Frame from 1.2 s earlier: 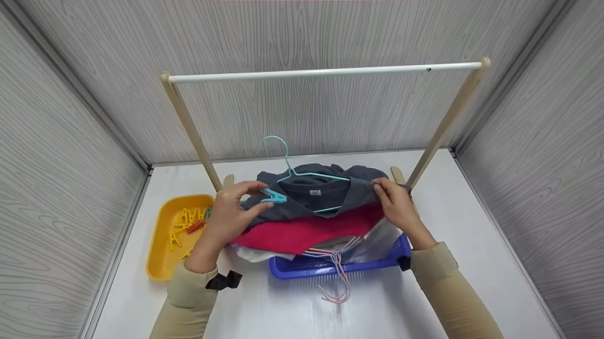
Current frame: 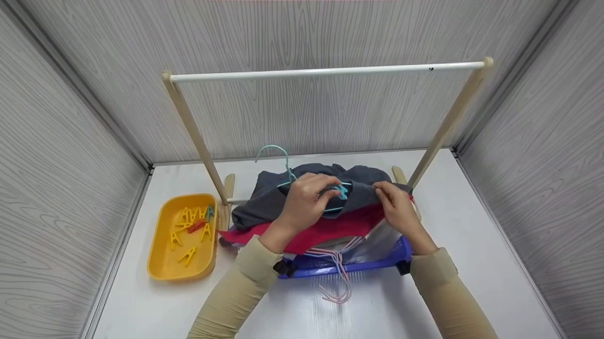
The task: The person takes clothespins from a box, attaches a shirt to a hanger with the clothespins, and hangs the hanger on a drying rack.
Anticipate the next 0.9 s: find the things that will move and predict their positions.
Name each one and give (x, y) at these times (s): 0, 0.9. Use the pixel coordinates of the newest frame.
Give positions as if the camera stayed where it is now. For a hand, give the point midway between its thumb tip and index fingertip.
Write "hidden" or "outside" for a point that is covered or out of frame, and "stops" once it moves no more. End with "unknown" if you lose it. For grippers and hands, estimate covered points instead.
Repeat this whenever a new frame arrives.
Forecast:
turquoise clothespin: (340, 191) (355, 182)
left hand: (337, 184) (355, 173)

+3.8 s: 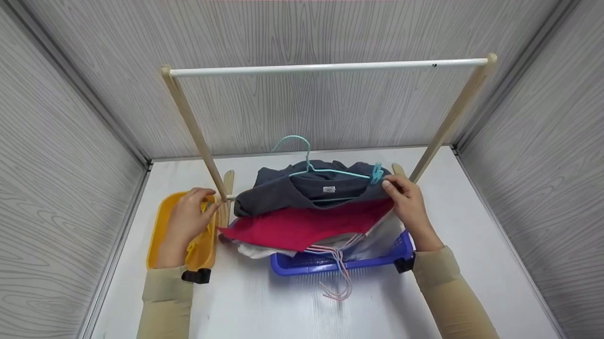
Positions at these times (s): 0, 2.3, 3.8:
red clothespin: hidden (199, 242) (197, 185)
left hand: (215, 194) (197, 228) (194, 178)

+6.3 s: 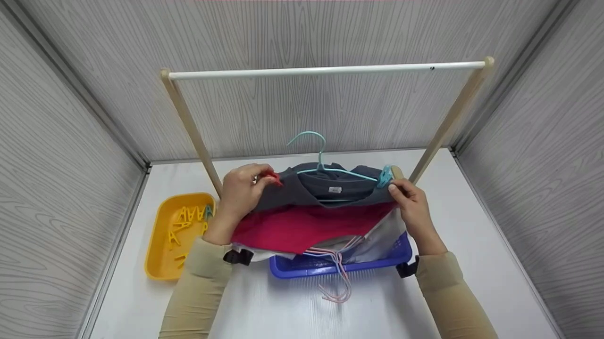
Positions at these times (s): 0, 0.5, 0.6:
left hand: (272, 172) (263, 178) (260, 181)

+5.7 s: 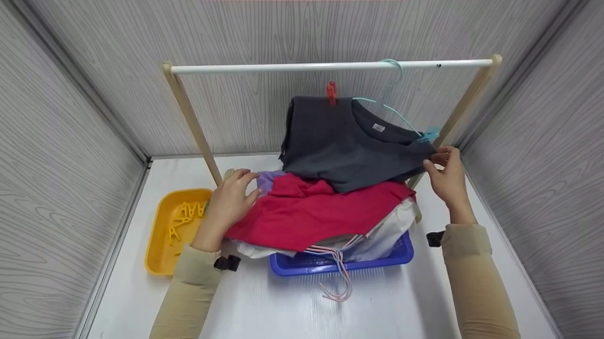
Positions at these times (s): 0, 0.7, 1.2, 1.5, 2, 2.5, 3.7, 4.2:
red shirt on light blue hanger: (313, 213) (313, 213) (313, 213) (313, 213) (313, 213) (313, 209) (309, 201) (308, 198)
left hand: (256, 178) (239, 205) (235, 215) (229, 218) (215, 219) (200, 223) (199, 219) (198, 215)
right hand: (427, 150) (395, 182) (375, 208) (375, 213) (375, 214) (376, 211) (376, 194) (382, 183)

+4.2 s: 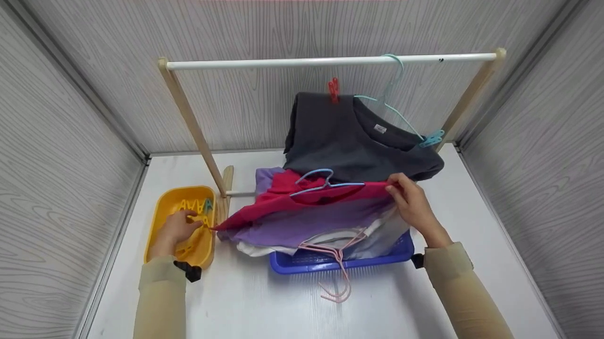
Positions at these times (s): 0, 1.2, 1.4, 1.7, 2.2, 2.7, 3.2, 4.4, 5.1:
red shirt on light blue hanger: (308, 196) (321, 174) (321, 176) (320, 180) (320, 181) (321, 180) (321, 181) (320, 180) (318, 184)
yellow clothespin: hidden hidden hidden hidden hidden hidden hidden (203, 200) (236, 185)
left hand: (197, 213) (206, 219) (205, 221) (205, 226) (203, 230) (201, 231) (195, 222) (196, 198) (228, 183)
right hand: (383, 181) (413, 163) (411, 164) (408, 167) (406, 167) (405, 167) (404, 167) (396, 170) (392, 171)

